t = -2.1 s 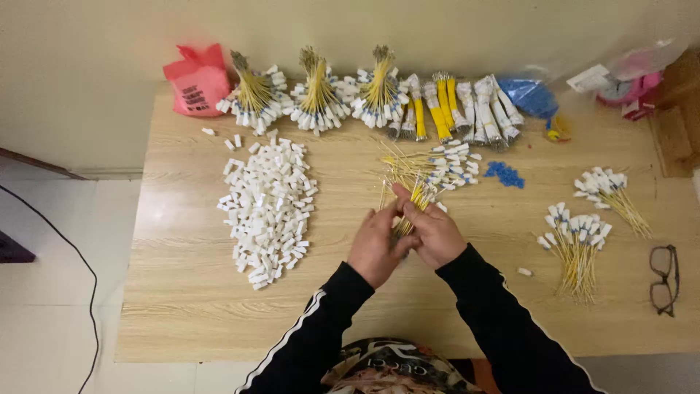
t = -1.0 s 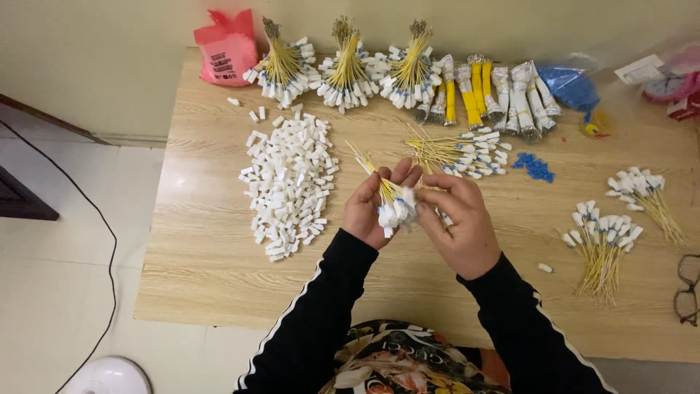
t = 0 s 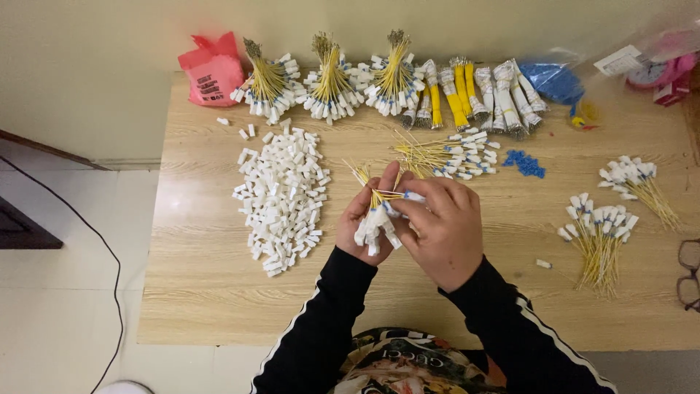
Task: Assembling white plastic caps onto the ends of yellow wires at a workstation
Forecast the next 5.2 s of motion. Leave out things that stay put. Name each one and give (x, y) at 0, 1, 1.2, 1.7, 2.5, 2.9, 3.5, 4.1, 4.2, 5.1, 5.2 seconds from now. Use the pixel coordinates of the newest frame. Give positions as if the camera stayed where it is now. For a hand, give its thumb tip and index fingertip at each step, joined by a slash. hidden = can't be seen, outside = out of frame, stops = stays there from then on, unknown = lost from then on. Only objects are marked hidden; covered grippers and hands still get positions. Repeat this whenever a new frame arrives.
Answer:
large bundle of capped yellow wires: (378, 210) (390, 204) (390, 203) (377, 193) (377, 193) (374, 202) (356, 231) (350, 249) (353, 249) stops
small bunch of capped yellow wires: (441, 189) (441, 189) (441, 189) (441, 189) (441, 189) (441, 189) (441, 189) (424, 184) (423, 185) (419, 200) (421, 204)
left hand: (371, 186)/(393, 165) (384, 188)/(387, 183) (379, 186)/(395, 169) (368, 183)/(370, 178) (371, 179)/(373, 169) (347, 186)/(355, 183) (339, 215)/(351, 226) (344, 232)/(348, 232) (346, 233)/(350, 233) stops
right hand: (394, 216)/(393, 204) (395, 211)/(409, 204) (399, 214)/(407, 208) (380, 205)/(383, 203) (372, 205)/(383, 199) (426, 197)/(419, 178) (423, 210)/(424, 203) (408, 201)/(427, 182) (409, 203)/(424, 197) (415, 215)/(425, 203) (426, 216)/(432, 211)

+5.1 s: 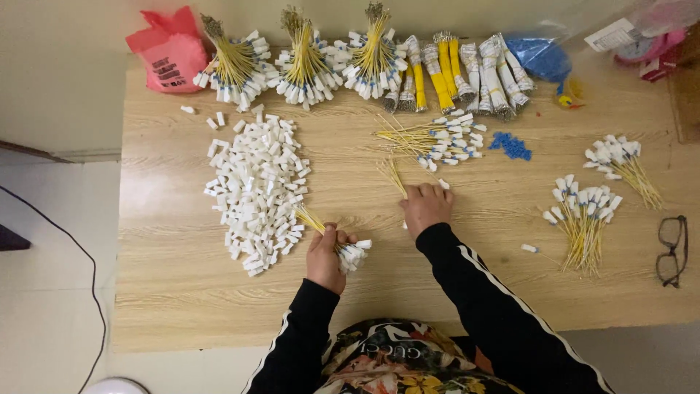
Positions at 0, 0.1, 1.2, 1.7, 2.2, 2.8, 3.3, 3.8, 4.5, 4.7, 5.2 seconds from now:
large bundle of capped yellow wires: (338, 243) (341, 243) (344, 244) (351, 248) (380, 210) (352, 225) (392, 209) (364, 227) (353, 240) (349, 242) (351, 246)
small bunch of capped yellow wires: (405, 190) (408, 193) (416, 194) (413, 191) (427, 188) (404, 202) hidden hidden hidden hidden hidden
bunch of capped yellow wires: (436, 141) (436, 141) (436, 141) (436, 141) (436, 141) (436, 141) (436, 141) (436, 141) (427, 159) (422, 172) (424, 169)
left hand: (331, 226)/(335, 226) (334, 225)/(338, 225) (337, 227)/(340, 226) (346, 227)/(351, 229) (395, 212)/(392, 207) (359, 218)/(366, 219) (393, 213)/(391, 217) (359, 214)/(378, 218) (345, 221)/(355, 225) (340, 224)/(350, 228) (342, 228)/(352, 232)
right hand: (401, 203)/(410, 190) (412, 203)/(418, 198) (419, 184)/(415, 180) (415, 186)/(408, 187) (450, 173)/(444, 171) (405, 194)/(400, 194) (392, 198)/(376, 186) (382, 202)/(377, 173) (415, 171)/(424, 171) (404, 163)/(420, 164) (419, 142)/(410, 136)

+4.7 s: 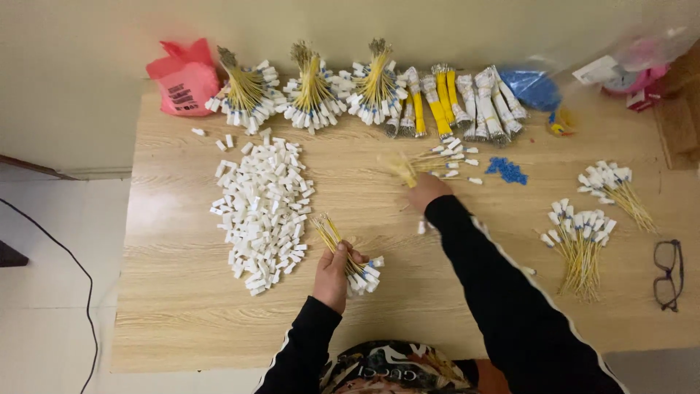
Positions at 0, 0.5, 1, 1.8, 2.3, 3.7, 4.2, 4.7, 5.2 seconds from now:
large bundle of capped yellow wires: (350, 260) (352, 264) (354, 266) (355, 266) (354, 266) (357, 270) (388, 225) (370, 249) (351, 269)
bunch of capped yellow wires: (421, 194) (423, 190) (438, 200) (428, 201) (434, 207) (441, 202) hidden hidden hidden
small bunch of capped yellow wires: (446, 156) (446, 156) (446, 156) (446, 156) (446, 156) (446, 156) (446, 156) (446, 156) (419, 133)
left hand: (342, 242)/(351, 247) (344, 247)/(354, 251) (348, 248)/(359, 252) (348, 248)/(357, 251) (347, 248)/(356, 252) (351, 252)/(360, 256) (394, 236)/(387, 229) (361, 235)/(366, 244) (343, 251)/(346, 257)
right hand: (404, 185)/(419, 186) (418, 165)/(410, 160) (442, 188)/(434, 187) (418, 198)/(429, 171) (432, 190)/(426, 203) (443, 188)/(435, 196) (391, 219)/(388, 215) (373, 233)/(371, 203) (377, 143)/(396, 139)

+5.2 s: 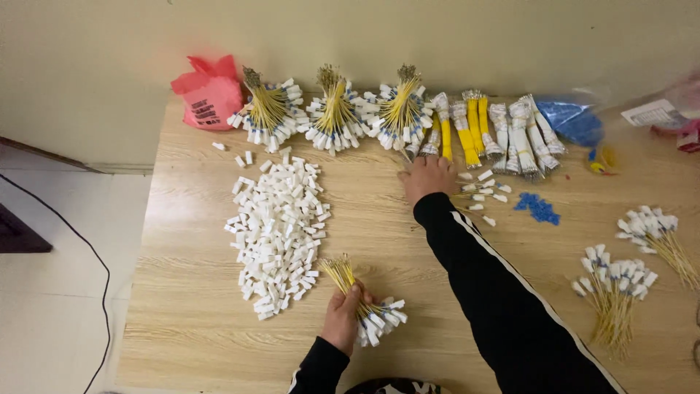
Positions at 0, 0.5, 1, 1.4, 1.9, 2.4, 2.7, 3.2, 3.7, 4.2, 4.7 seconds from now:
large bundle of capped yellow wires: (364, 305) (370, 304) (372, 308) (378, 310) (386, 308) (379, 310) (377, 307) (376, 313) stops
small bunch of capped yellow wires: (451, 184) (445, 178) (480, 204) (474, 224) (466, 232) (467, 202) (472, 197) (478, 210) (470, 227) (465, 230) (456, 226)
left hand: (357, 285)/(360, 292) (363, 282)/(366, 286) (367, 286)/(369, 290) (373, 289)/(377, 293) (383, 286)/(388, 289) (377, 289)/(379, 294) (374, 285)/(377, 288) (373, 292)/(376, 295) (378, 295)/(380, 298) stops
right hand: (400, 170)/(420, 167) (453, 137)/(434, 143) (472, 170)/(469, 175) (485, 206)/(472, 210) (481, 206)/(472, 205) (447, 223)/(450, 175) (443, 208)/(450, 201) (482, 178)/(474, 183) (467, 214)/(459, 226) (480, 216)/(466, 219) (464, 211)/(453, 218)

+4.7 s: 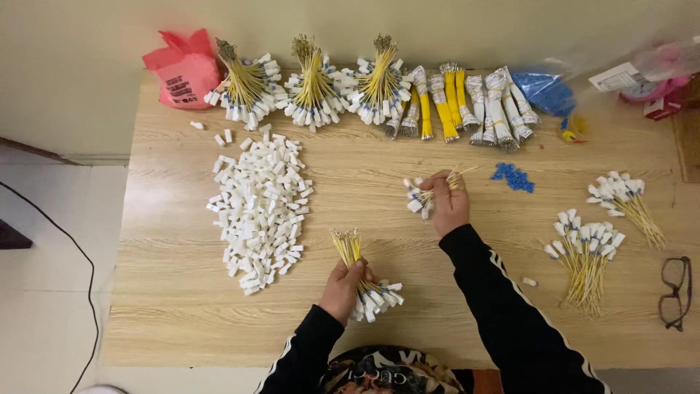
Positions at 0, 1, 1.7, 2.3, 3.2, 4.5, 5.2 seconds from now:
large bundle of capped yellow wires: (363, 281) (362, 282) (377, 224) (378, 246) (334, 262) (344, 250) (356, 240)
left hand: (362, 262)/(365, 266) (361, 264)/(367, 266) (389, 235)/(377, 231) (371, 224)/(378, 220) (329, 223)/(331, 230) (325, 223)/(333, 220) (329, 225)/(339, 220)
right hand: (440, 176)/(430, 184) (445, 166)/(436, 168) (371, 217)/(362, 217) (367, 219)/(371, 190) (360, 275)/(365, 258) (352, 299)/(359, 228) (373, 252)/(372, 231)

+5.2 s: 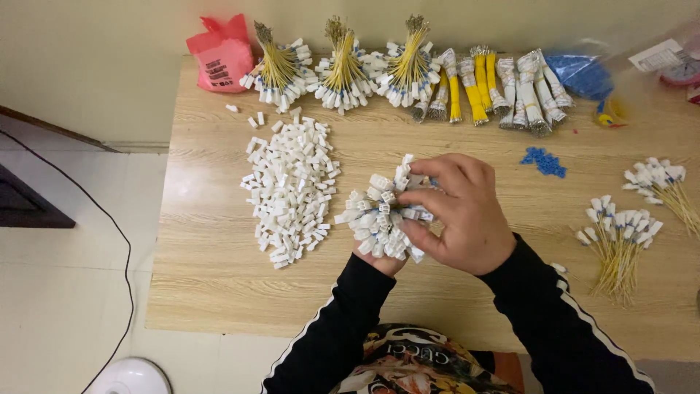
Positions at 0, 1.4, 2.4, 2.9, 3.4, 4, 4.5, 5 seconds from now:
large bundle of capped yellow wires: (383, 217) (393, 217) (391, 231) (392, 231) (388, 209) (392, 200) (389, 206) (412, 268)
left hand: (354, 207)/(365, 202) (384, 200)/(403, 187) (386, 205)/(392, 204) (384, 206)/(390, 201) (383, 190)/(390, 184) (388, 172)/(394, 170) (381, 183)/(385, 183) (419, 255)/(428, 235)
right hand: (403, 220)/(403, 201) (416, 204)/(417, 205) (415, 234)/(403, 228) (412, 239)/(400, 217) (409, 229)/(404, 203) (415, 200)/(417, 193) (433, 241)/(411, 201) (394, 216)/(398, 218)

